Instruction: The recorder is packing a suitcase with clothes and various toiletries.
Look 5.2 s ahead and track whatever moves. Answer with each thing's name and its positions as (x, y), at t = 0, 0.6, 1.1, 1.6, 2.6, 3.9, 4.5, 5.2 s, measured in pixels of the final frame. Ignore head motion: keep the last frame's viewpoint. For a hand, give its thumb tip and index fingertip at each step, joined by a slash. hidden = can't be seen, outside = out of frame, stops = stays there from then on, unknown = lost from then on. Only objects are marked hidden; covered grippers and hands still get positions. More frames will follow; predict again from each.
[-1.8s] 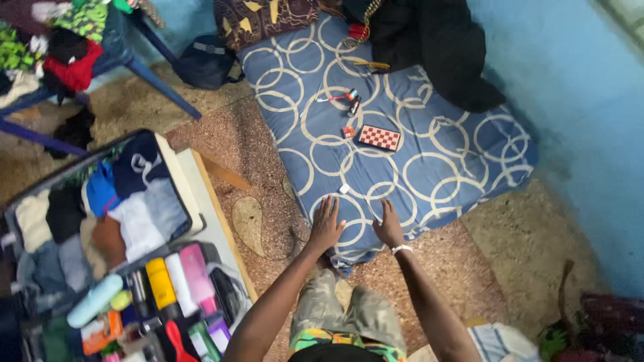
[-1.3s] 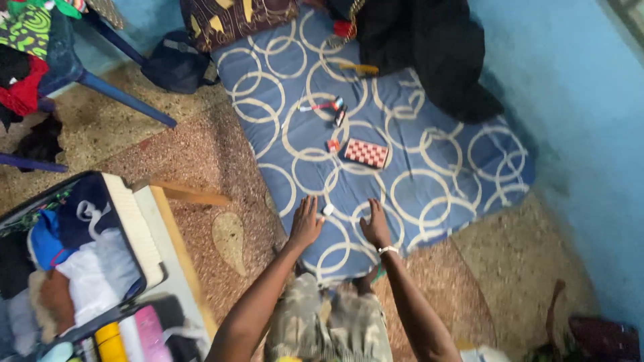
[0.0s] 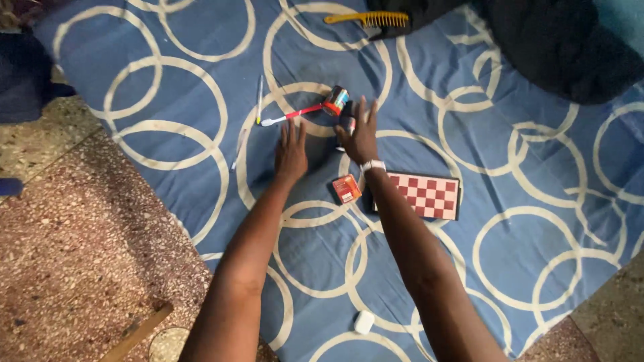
black spray can: (345, 129) (359, 139) (357, 135) (355, 130) (429, 295) outside outside outside
red and white toothbrush: (293, 115) (311, 143) (334, 204) (337, 217) (369, 279) (327, 350) stops
small jar with red lid: (335, 101) (335, 101) (353, 89) (343, 100) (355, 247) stops
left hand: (302, 151)/(302, 119) (310, 156)/(307, 137) (335, 206)/(327, 184) (338, 220)/(328, 194) (374, 276)/(361, 255) outside outside outside
right hand: (336, 128)/(365, 98) (356, 128)/(365, 101) (357, 97)/(364, 79) (340, 112)/(349, 77) (426, 271)/(441, 250) outside outside outside

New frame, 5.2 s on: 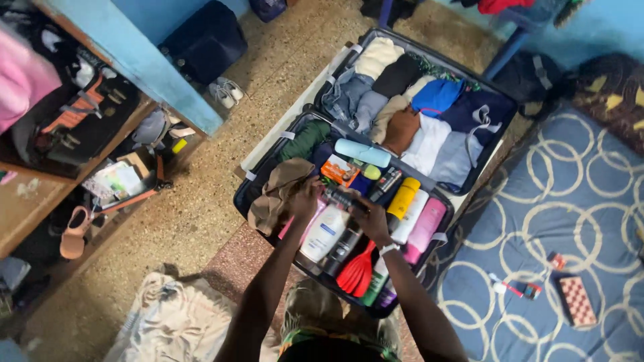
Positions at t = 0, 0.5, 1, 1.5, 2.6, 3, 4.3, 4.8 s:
black spray can: (342, 200) (322, 183) (320, 189) (321, 189) (330, 211) (330, 211) hidden hidden
folded checkered chess board: (578, 301) (578, 301) (578, 301) (578, 301) (578, 301) (578, 301) (532, 278) (553, 310)
left hand: (318, 187)/(318, 179) (321, 196)/(306, 169) (319, 195)/(313, 172) (316, 193)/(313, 168) (492, 328)/(510, 311) (508, 344)/(515, 328) (506, 293)/(498, 278) (507, 313)/(497, 300)
right hand: (349, 209)/(352, 197) (326, 195)/(336, 180) (325, 204)/(335, 189) (338, 207)/(341, 184) (516, 352)/(537, 345) outside (527, 291)/(533, 290) (530, 332)/(530, 326)

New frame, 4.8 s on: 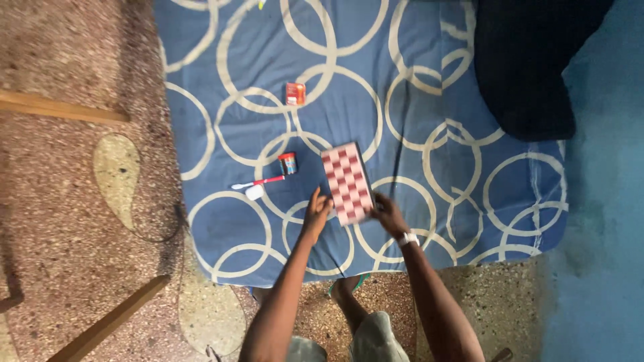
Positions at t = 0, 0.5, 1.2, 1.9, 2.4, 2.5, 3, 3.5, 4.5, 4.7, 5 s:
folded checkered chess board: (347, 183) (312, 326) outside outside outside outside outside outside outside outside outside
left hand: (331, 202)/(318, 188) (279, 310)/(276, 282) outside outside outside outside outside outside outside outside unknown
right hand: (365, 208)/(367, 194) outside/(388, 312) outside unknown

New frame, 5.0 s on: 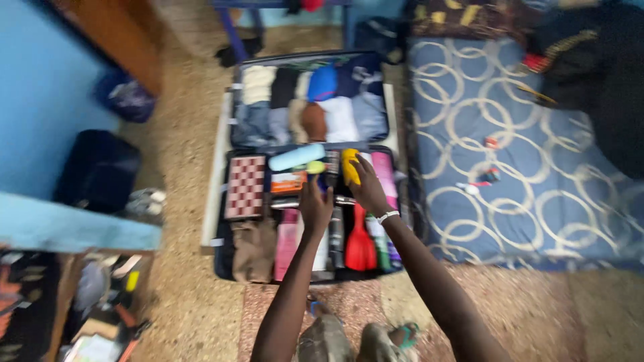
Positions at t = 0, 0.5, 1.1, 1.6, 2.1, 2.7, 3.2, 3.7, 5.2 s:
red and white toothbrush: (475, 184) (475, 184) (475, 184) (475, 184) (475, 184) (486, 170) (533, 147) (550, 149) (332, 194)
left hand: (330, 188)/(314, 174) (476, 231)/(476, 212) (478, 224)/(477, 210) (471, 207)/(467, 197) (457, 212)/(452, 201) (471, 200)/(465, 191) (509, 172)/(505, 175) (511, 175)/(508, 174) (340, 217)/(334, 212)
right hand: (349, 180)/(353, 158) (488, 231)/(494, 210) (518, 229)/(520, 213) (515, 207)/(512, 195) (469, 199)/(465, 192) (472, 195)/(475, 196) (506, 182)/(505, 181) (516, 172)/(509, 178) (333, 199)/(331, 197)

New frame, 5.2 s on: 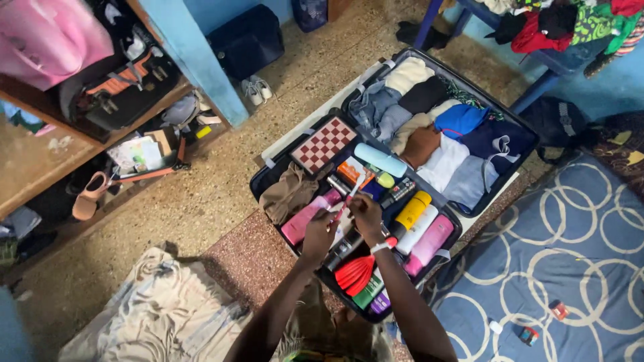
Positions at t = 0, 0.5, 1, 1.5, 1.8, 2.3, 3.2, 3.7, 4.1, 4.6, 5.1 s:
red and white toothbrush: (349, 197) (336, 156) (336, 153) (350, 160) stops
small red-orange box: (558, 310) (558, 310) (558, 310) (558, 310) (558, 310) (558, 310) (558, 310) (517, 288) (512, 293) (576, 320) (581, 339)
left hand: (337, 222)/(337, 214) (322, 165)/(322, 160) (324, 161)/(324, 158) (353, 186)/(360, 179) (416, 278)/(429, 272) (437, 347)/(458, 336) (466, 304)/(481, 294) (479, 285)/(495, 279) (486, 294)/(495, 283) (529, 313)/(531, 309) (550, 326)/(555, 319)
right hand: (348, 202)/(348, 200) (335, 155)/(338, 157) (334, 150)/(339, 152) (388, 206)/(391, 199) (431, 290)/(438, 283) (450, 358)/(471, 351) (477, 323)/(492, 323) (502, 295)/(516, 287) (491, 298)/(489, 294) (539, 328)/(530, 321) (552, 337)/(541, 324)

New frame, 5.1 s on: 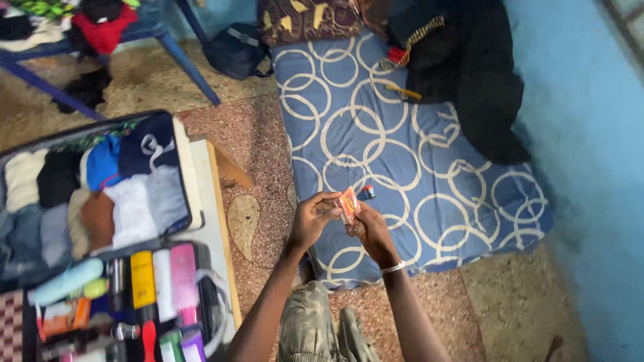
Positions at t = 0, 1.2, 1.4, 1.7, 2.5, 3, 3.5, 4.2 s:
small red-orange box: (348, 205) outside outside outside (47, 357) (42, 346) hidden hidden
left hand: (339, 210)/(341, 195) outside/(181, 350) outside/(105, 361) outside/(38, 355) (63, 348)/(52, 334) (72, 353)/(49, 334) (223, 309)/(213, 286) (354, 248)/(359, 228)
right hand: (357, 208)/(344, 206) outside/(192, 360) outside/(135, 356) (97, 345)/(90, 319) (80, 340)/(73, 332) (111, 346)/(102, 336) (242, 294)/(236, 276) (357, 239)/(362, 219)

